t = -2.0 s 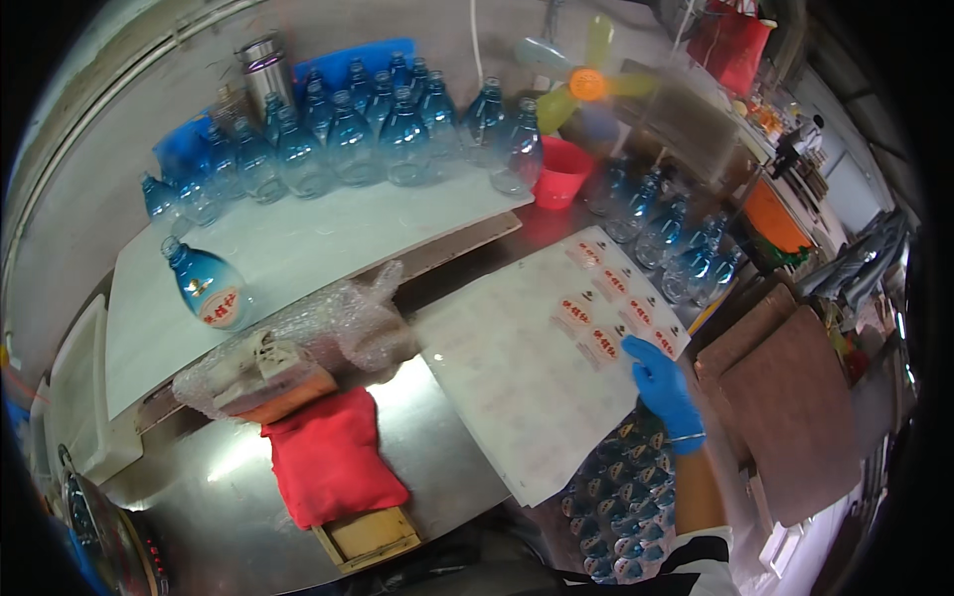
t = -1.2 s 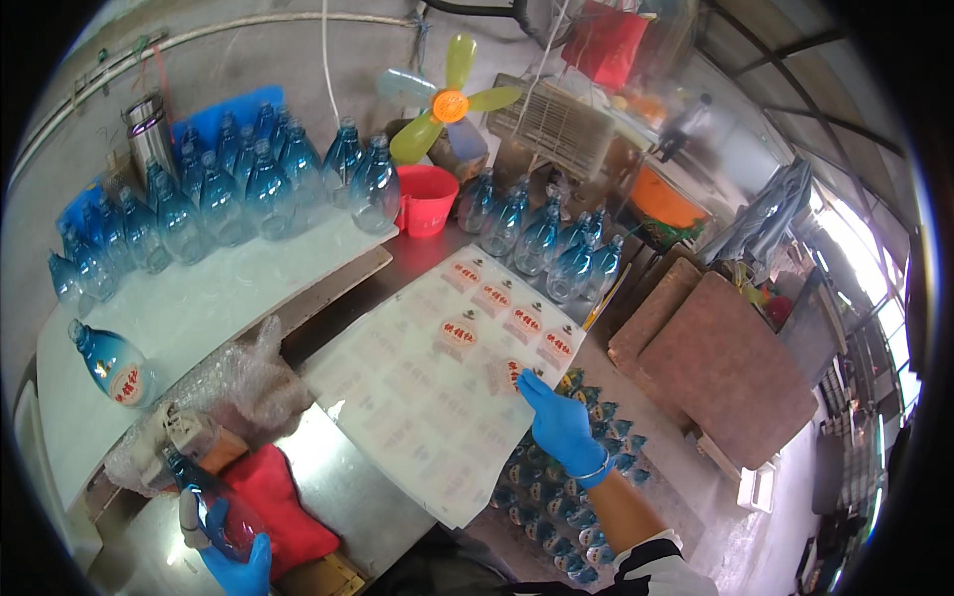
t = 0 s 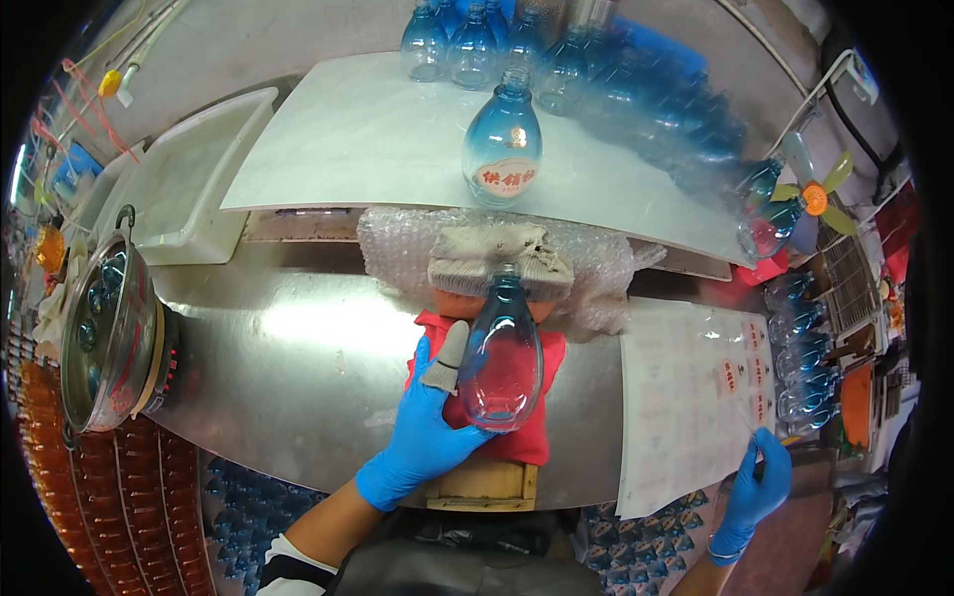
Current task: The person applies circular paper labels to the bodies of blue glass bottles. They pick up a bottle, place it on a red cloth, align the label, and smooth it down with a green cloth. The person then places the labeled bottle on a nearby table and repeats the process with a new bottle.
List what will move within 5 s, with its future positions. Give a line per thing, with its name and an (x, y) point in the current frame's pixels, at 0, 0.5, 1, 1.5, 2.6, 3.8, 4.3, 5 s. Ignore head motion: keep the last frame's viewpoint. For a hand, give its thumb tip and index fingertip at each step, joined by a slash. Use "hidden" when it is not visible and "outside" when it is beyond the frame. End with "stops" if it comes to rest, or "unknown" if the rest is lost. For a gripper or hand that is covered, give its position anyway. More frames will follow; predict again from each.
round paper label with red characters: (709, 465) (647, 447) (515, 397) (515, 372) (507, 358) (502, 349) (497, 352) (518, 355)
green scraper pad: hidden hidden (575, 447) (569, 411) (555, 449) (557, 453) (537, 429) (530, 432)
left hand: (504, 423)/(468, 332) (507, 417)/(471, 322) (510, 438)/(469, 318) (518, 407)/(477, 321) (472, 366)/(476, 311) (475, 390)/(471, 316) (481, 398)/(466, 318) (495, 420)/(462, 314)
right hand: (754, 446)/(763, 436) (660, 436)/(641, 412) (538, 368)/(539, 359) (543, 322)/(550, 324) (542, 382)/(542, 390) (528, 387)/(534, 390) (556, 418)/(565, 405) (507, 464)/(498, 458)

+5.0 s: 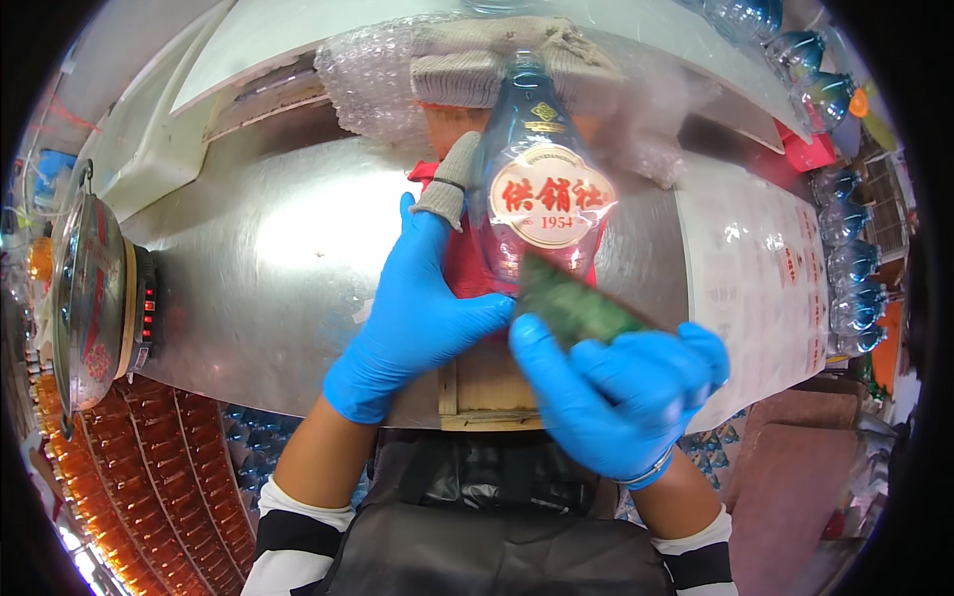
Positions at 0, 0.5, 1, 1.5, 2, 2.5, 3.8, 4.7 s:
round paper label with red characters: (552, 195) (559, 203) (533, 227) (540, 234) (527, 232) (542, 241) (531, 244) (525, 236)
blue glass bottle: (541, 179) (541, 181) (529, 200) (531, 196) (526, 192) (530, 207) (525, 206) (522, 199)
green scraper pad: (581, 310) (588, 320) (618, 292) (583, 300) (607, 203) (585, 79) (641, 287) (629, 310)
left hand: (527, 297)/(463, 149) (533, 301)/(467, 165) (516, 315)/(466, 177) (549, 146)/(533, 162) (514, 103)/(548, 141) (493, 217)/(482, 169) (485, 223)/(488, 174) (483, 216)/(475, 166)
right hand: (549, 363)/(538, 354) (560, 378)/(530, 369) (630, 332)/(606, 332) (575, 359)/(538, 360) (563, 232)/(560, 173) (553, 105)/(545, 49) (573, 229)/(596, 215) (561, 232)/(589, 217)

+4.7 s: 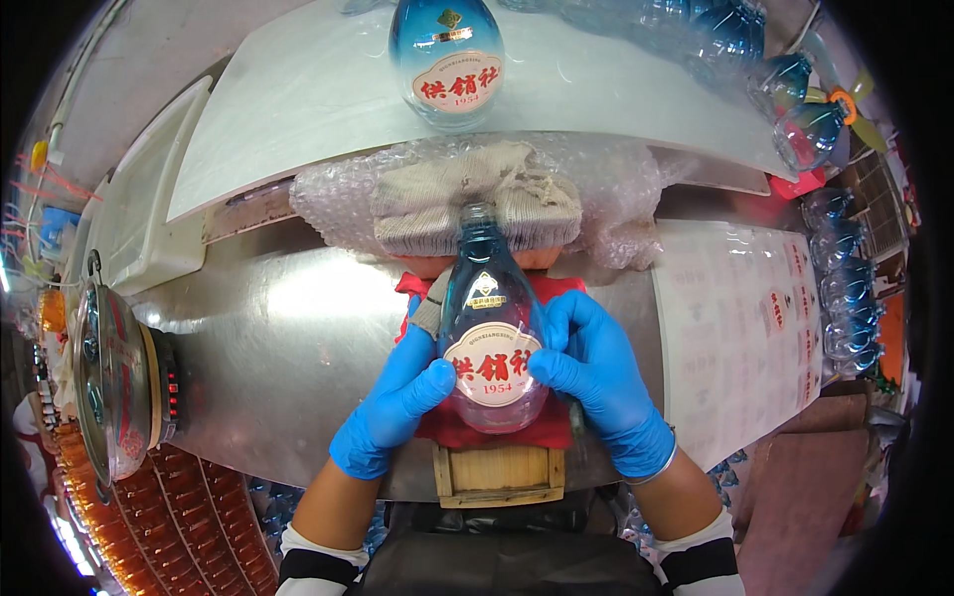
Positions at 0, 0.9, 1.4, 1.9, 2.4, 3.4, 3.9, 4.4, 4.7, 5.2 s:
round paper label with red characters: (495, 365) (502, 359) (506, 354) (502, 354) (489, 349) (487, 346) (529, 348) (507, 340) (499, 337) (489, 332)
green scraper pad: (584, 425) (571, 432) (628, 315) (597, 367) (598, 371) (600, 338) (507, 453) (540, 446) (578, 393) (583, 390)
left hand: (453, 369)/(454, 283) (523, 423)/(457, 306) (537, 429)/(450, 316) (512, 422)/(474, 342) (523, 426)/(508, 356) (516, 410)/(428, 302) (491, 398)/(422, 312) (502, 405)/(453, 332) (499, 410)/(446, 330) (495, 404)/(422, 322)
right hand: (525, 364)/(555, 338) (534, 351)/(551, 341) (640, 285)/(624, 283) (616, 340)/(602, 336) (622, 344)/(596, 336) (595, 320)/(609, 301) (531, 466)/(500, 459) (562, 463)/(525, 483) (590, 419)/(570, 431) (594, 412)/(576, 427)

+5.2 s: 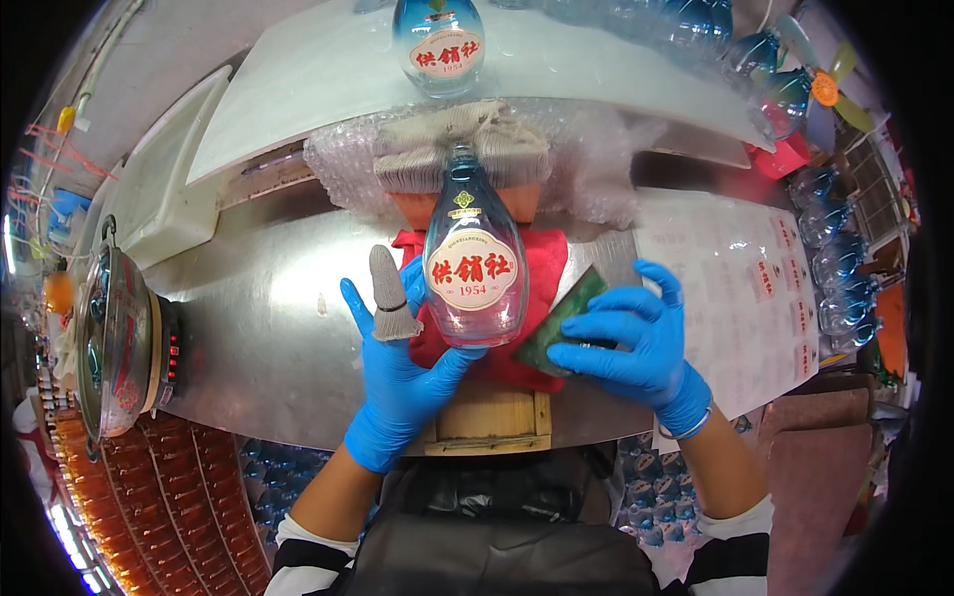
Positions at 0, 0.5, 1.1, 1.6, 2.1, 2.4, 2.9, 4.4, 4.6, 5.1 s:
round paper label with red characters: (473, 270) (455, 338) (721, 571) outside (659, 546) hidden hidden hidden hidden hidden
blue glass bottle: (473, 256) (469, 304) (724, 574) outside (658, 552) hidden hidden hidden hidden hidden
green scraper pad: (563, 325) (613, 326) (631, 578) outside (639, 561) hidden hidden (722, 61) (704, 69) (691, 70)
blue glass bottle: hidden hidden hidden hidden hidden hidden hidden (99, 290) (85, 318) (279, 259)
blue glass bottle: hidden hidden hidden hidden hidden hidden hidden (688, 23) (678, 35) (654, 29)
left hand: (479, 343)/(410, 258) (477, 385)/(445, 268) (620, 421)/(679, 363) (691, 407)/(730, 374) (625, 376)/(669, 312) (428, 325)/(430, 275) (211, 317)/(207, 315) (94, 291)/(84, 266) (83, 314)/(72, 299) (370, 320)/(303, 190)
right hand: (577, 352)/(557, 358) (546, 192)/(517, 200) outside/(711, 593) outside (665, 557)/(660, 563) (676, 537)/(675, 538) (586, 362)/(569, 327) outside outside/(697, 15) outside/(686, 2)

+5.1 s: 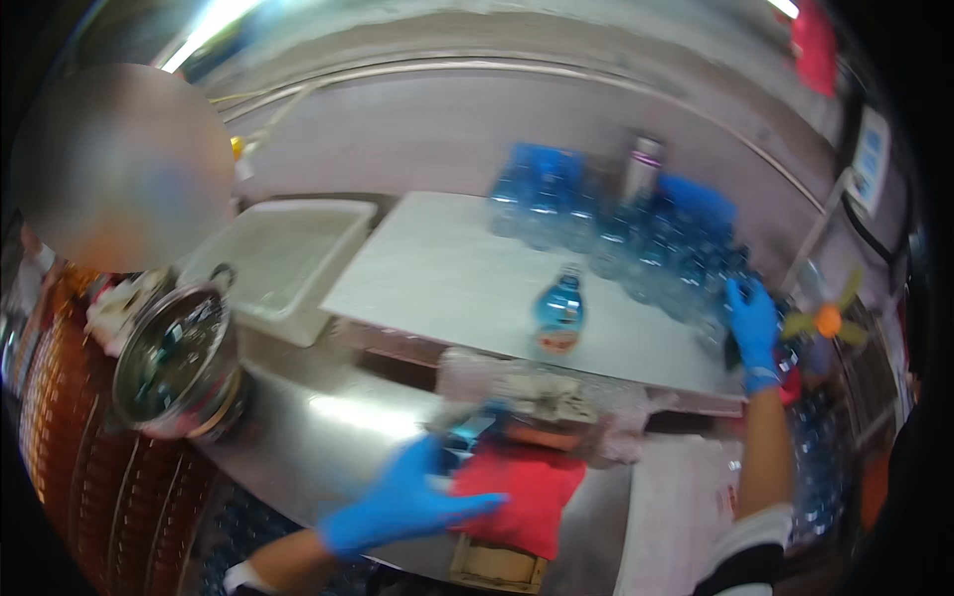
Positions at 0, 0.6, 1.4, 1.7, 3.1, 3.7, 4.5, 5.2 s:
green scraper pad: (732, 350) (620, 346) (282, 312) (244, 327) (376, 495) (423, 489) (459, 482) (487, 538)
blue glass bottle: (459, 441) (533, 458) stops
blue glass bottle: (715, 320) (661, 474) (217, 294) (203, 310) (205, 320) stops
blue glass bottle: hidden (148, 355) (177, 310) (139, 311) (288, 421) (366, 457) (421, 435) (429, 418)
blue glass bottle: hidden (167, 384) (167, 384) (167, 384) (207, 371) (200, 352) (174, 326) (416, 399)
left hand: (500, 492)/(479, 402) (382, 394)/(357, 358) (201, 319)/(183, 292) (158, 306)/(140, 289) (207, 376)/(185, 351) (206, 370)/(187, 335) (190, 352)/(168, 310) (423, 369)/(415, 371)
right hand: (739, 286)/(748, 287) (707, 424)/(694, 414) (229, 242)/(245, 241) (198, 293)/(213, 286) (312, 471)/(348, 322) (374, 511)/(428, 349) (411, 443)/(432, 398) (426, 474)/(447, 446)

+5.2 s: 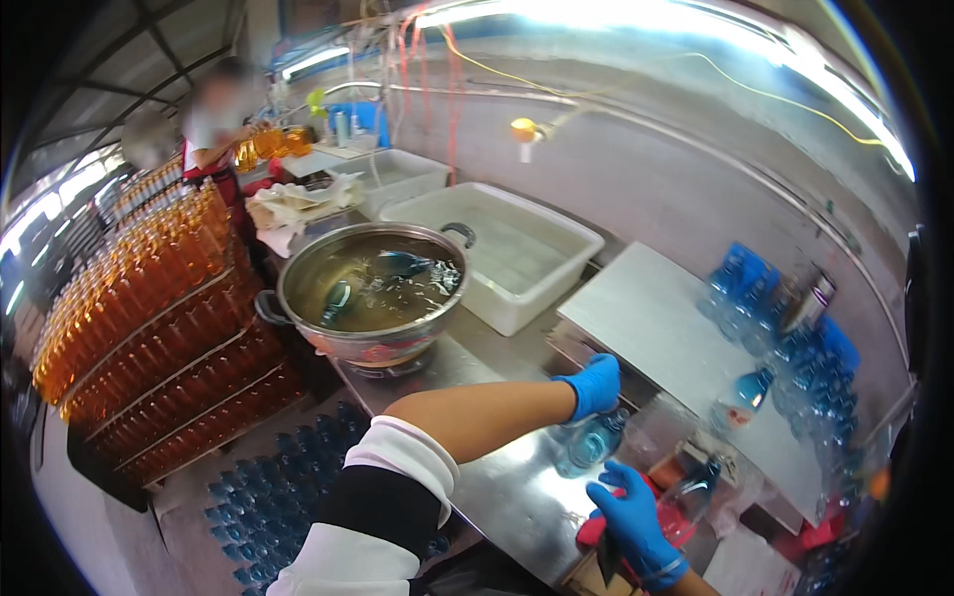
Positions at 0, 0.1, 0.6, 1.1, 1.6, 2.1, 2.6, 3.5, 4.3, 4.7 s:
green scraper pad: (608, 556) (617, 560) (669, 585) (692, 580) (713, 574) (648, 577) (714, 532) (774, 475) hidden hidden
blue glass bottle: (687, 499) (687, 499) (687, 499) (689, 494) (711, 505) (667, 493) (566, 470) hidden hidden (578, 469)
blue glass bottle: (574, 422) (575, 418) (582, 396) stops
blue glass bottle: (337, 301) (337, 301) (314, 310) (317, 304) (296, 198) (538, 296) (540, 434) hidden hidden (612, 429)
pair of blue glass bottles: (733, 301) (733, 301) (733, 301) (733, 301) (733, 301) (733, 301) (733, 301) (704, 305) (731, 324) (629, 211)
left hand: (594, 398)/(586, 397) (587, 392)/(583, 387) (345, 302)/(317, 290) (330, 300)/(321, 286) (286, 206)/(290, 198) (522, 322)/(531, 288) (518, 432)/(543, 420) (722, 247)/(719, 245) (756, 280)/(750, 276) (667, 140)/(648, 140)
right hand: (588, 487)/(603, 469) (597, 505)/(600, 487) (690, 522)/(688, 515) (645, 516)/(718, 493) (737, 498)/(684, 503) (675, 508)/(636, 498) (531, 490)/(579, 459) (794, 424)/(799, 418) (815, 365)/(817, 375) (886, 323)/(883, 328)

